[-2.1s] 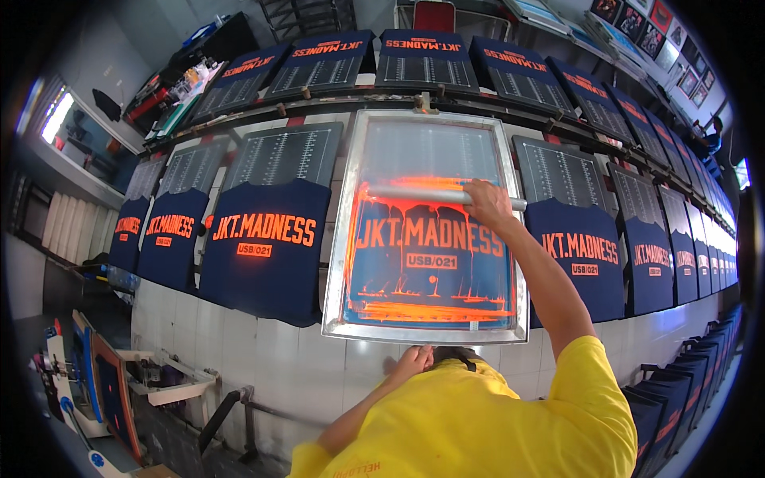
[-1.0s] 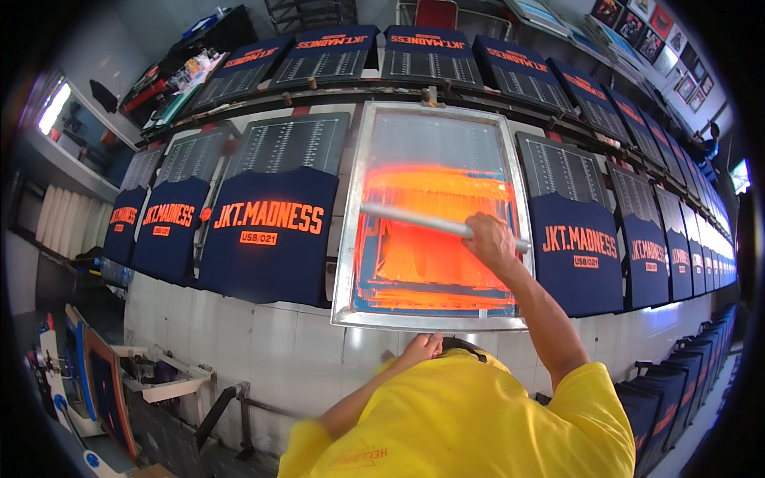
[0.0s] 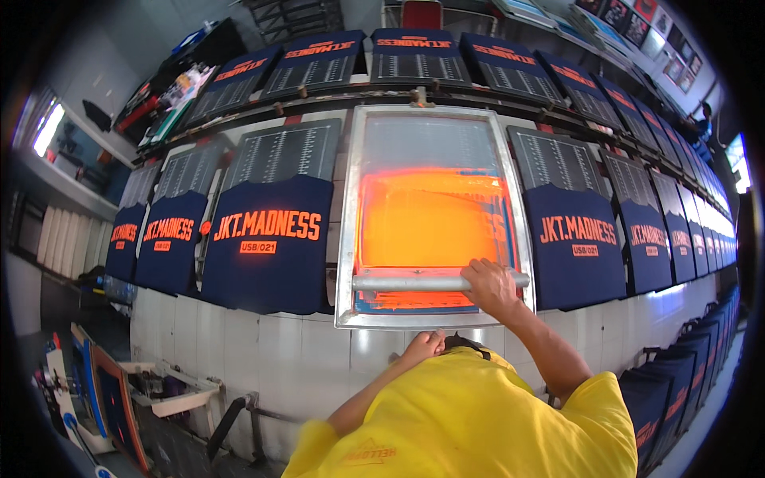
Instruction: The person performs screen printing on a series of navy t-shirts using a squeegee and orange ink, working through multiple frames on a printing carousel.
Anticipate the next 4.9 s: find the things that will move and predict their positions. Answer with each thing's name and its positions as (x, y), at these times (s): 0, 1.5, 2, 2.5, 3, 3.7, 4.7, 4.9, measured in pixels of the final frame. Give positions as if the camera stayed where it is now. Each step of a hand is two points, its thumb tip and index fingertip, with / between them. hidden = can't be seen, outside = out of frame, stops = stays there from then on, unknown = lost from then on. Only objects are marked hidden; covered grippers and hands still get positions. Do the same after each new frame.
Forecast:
aluminium-handled squeegee: (438, 282) (438, 306) (449, 314) (450, 234) (449, 200) (434, 311) (432, 191) (436, 175)
left hand: (442, 329)/(441, 348) (386, 314)/(393, 300) (382, 318)/(393, 303) (386, 242)/(395, 230) (380, 203)/(386, 197) (370, 314)/(377, 306) (365, 197)/(372, 193) (363, 185)/(370, 181)
right hand: (467, 288)/(470, 279) (493, 310)/(491, 298) (513, 319)/(513, 312) (509, 240)/(508, 235) (506, 206)/(505, 200) (502, 316)/(499, 306) (495, 197)/(494, 194) (502, 180)/(499, 178)

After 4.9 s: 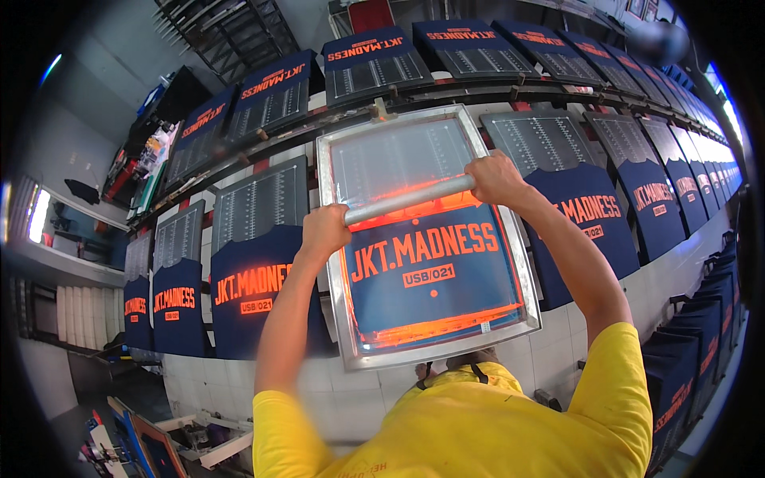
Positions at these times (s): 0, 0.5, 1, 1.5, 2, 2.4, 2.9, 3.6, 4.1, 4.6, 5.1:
aluminium-handled squeegee: (409, 198) (430, 260) (438, 338) (441, 340) (435, 343) (431, 340) (431, 338) (512, 329) (589, 299) (582, 289) (582, 288)
metal-framed printing screen: (418, 229) (418, 229) (418, 229) (417, 223) (413, 222) (410, 221) (412, 222) (481, 209) (569, 197) (563, 191) (566, 192)
left hand: (337, 227)/(343, 220) (350, 286)/(358, 272) (379, 356)/(384, 343) (362, 346)/(348, 329) (331, 329)/(333, 330) (324, 327)/(326, 329) (320, 323)/(323, 325) (397, 326)/(400, 325) (510, 297)/(504, 296) (504, 285)/(500, 287) (508, 283)/(503, 286)
right hand: (481, 185)/(478, 182) (514, 247)/(515, 243) (500, 339)/(501, 319) (529, 299)/(534, 283) (528, 286)/(525, 282) (526, 281)/(522, 278) (523, 276)/(522, 273) (586, 261)/(582, 256) (637, 246)/(633, 242) (630, 236)/(626, 232) (630, 238)/(626, 233)

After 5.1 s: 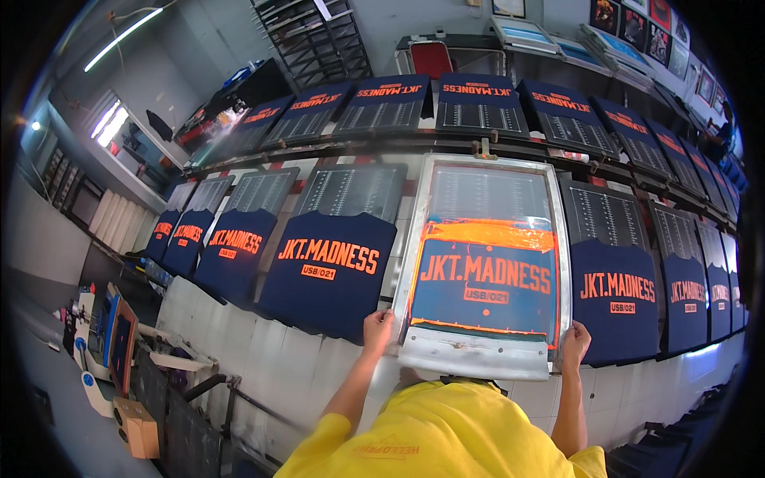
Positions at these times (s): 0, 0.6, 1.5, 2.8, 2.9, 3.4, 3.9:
aluminium-handled squeegee: (475, 354) (472, 357) (471, 352) (491, 243) (491, 236) (493, 238) (498, 236)
left hand: (390, 310)/(391, 314) (390, 312)/(389, 316) (437, 359)/(440, 365) (480, 369)/(487, 384) (479, 370)/(487, 383) (471, 370)/(481, 383) (472, 376)/(467, 393)
right hand: (572, 329)/(570, 322) (570, 329)/(569, 323) (534, 356)/(537, 337) (528, 260)/(530, 248) (526, 250)/(527, 238) (512, 246)/(512, 237) (519, 243)/(517, 231)

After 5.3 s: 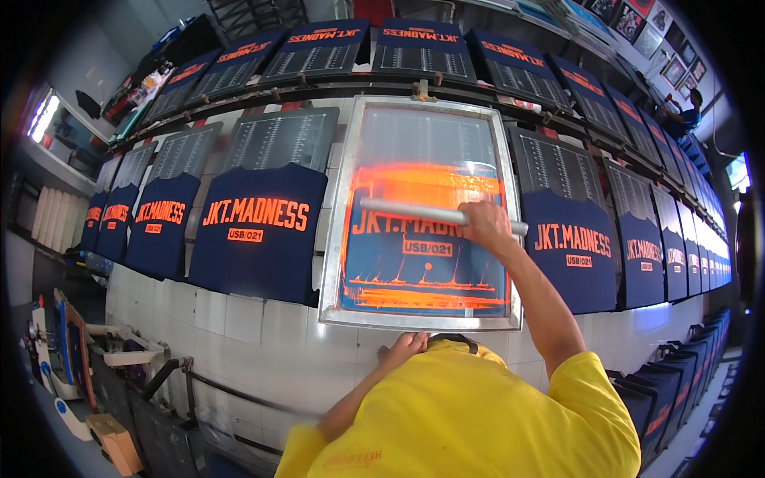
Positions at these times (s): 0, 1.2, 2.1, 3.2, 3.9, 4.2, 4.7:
aluminium-handled squeegee: (442, 216) (425, 200) (437, 298) (432, 312) (422, 305) (420, 306) (430, 311)
left hand: (423, 331)/(420, 349) (428, 332)/(423, 349) (419, 326)/(422, 341) (417, 331)/(414, 335) (388, 326)/(388, 304) (358, 311)/(365, 297) (360, 312)/(370, 299)
right hand: (464, 229)/(467, 220) (443, 211)/(445, 203) (463, 309)/(465, 299) (456, 321)/(455, 313) (457, 316)/(456, 307) (482, 315)/(481, 305) (493, 321)/(494, 316)

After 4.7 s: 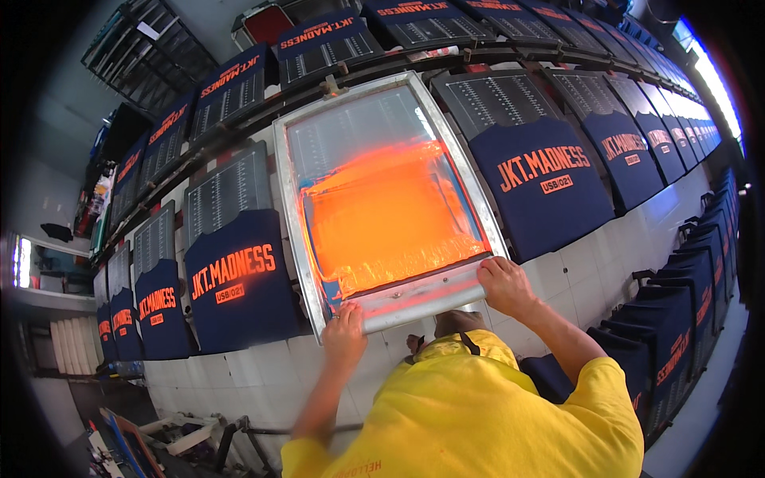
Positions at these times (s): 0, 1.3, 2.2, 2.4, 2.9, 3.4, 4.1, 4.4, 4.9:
aluminium-handled squeegee: (418, 298) (378, 211) (385, 251) (375, 218) (361, 185) (366, 187) (412, 300) (413, 302) (409, 306)
left hand: (354, 323)/(357, 308) (306, 245)/(310, 232) (321, 278)/(325, 266) (312, 247)/(316, 231) (298, 217)/(306, 202) (292, 224)/(295, 207) (350, 333)/(354, 313) (362, 336)/(356, 311) (306, 306)/(305, 306)
right hand: (487, 282)/(486, 278) (450, 186)/(447, 181) (455, 238)/(450, 232) (443, 205)/(438, 199) (427, 163)/(425, 159) (446, 161)/(444, 154) (468, 303)/(469, 277) (468, 305)/(471, 277) (501, 242)/(498, 231)

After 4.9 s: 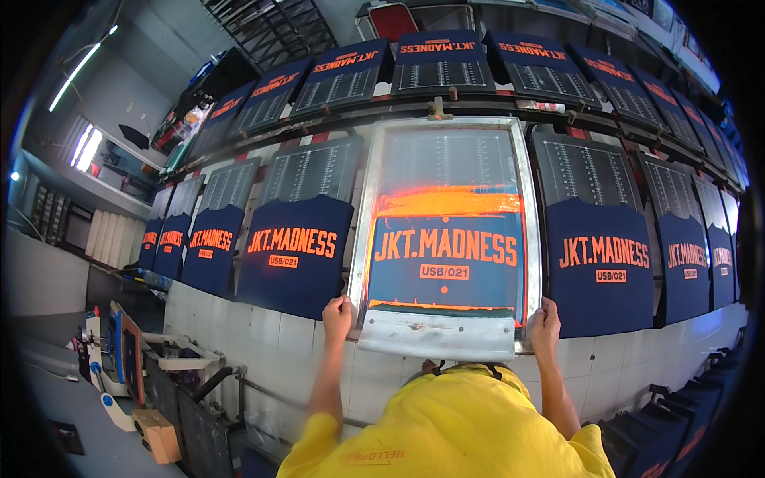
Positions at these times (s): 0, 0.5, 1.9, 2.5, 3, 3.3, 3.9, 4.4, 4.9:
aluminium-handled squeegee: (436, 336) (437, 338) (543, 347) (591, 331) (590, 327) (589, 329) (586, 332) (587, 330) (601, 330)
metal-framed printing screen: (446, 223) (447, 219) (554, 234) (603, 230) (604, 228) (604, 227) (604, 228) (601, 232) (611, 240)
left hand: (346, 298)/(346, 298) (346, 298)/(344, 303) (441, 317)/(436, 318) (511, 304)/(508, 307) (510, 299)/(508, 305) (507, 300)/(505, 304) (507, 303)/(503, 308) (510, 296)/(502, 307) (576, 364)/(574, 368)
right hand: (541, 310)/(542, 299) (538, 307)/(536, 299) (623, 303)/(622, 295) (652, 297)/(650, 289) (653, 293)/(651, 286) (652, 294)/(650, 286) (649, 295)/(647, 289) (651, 288)/(648, 284) (626, 345)/(630, 325)

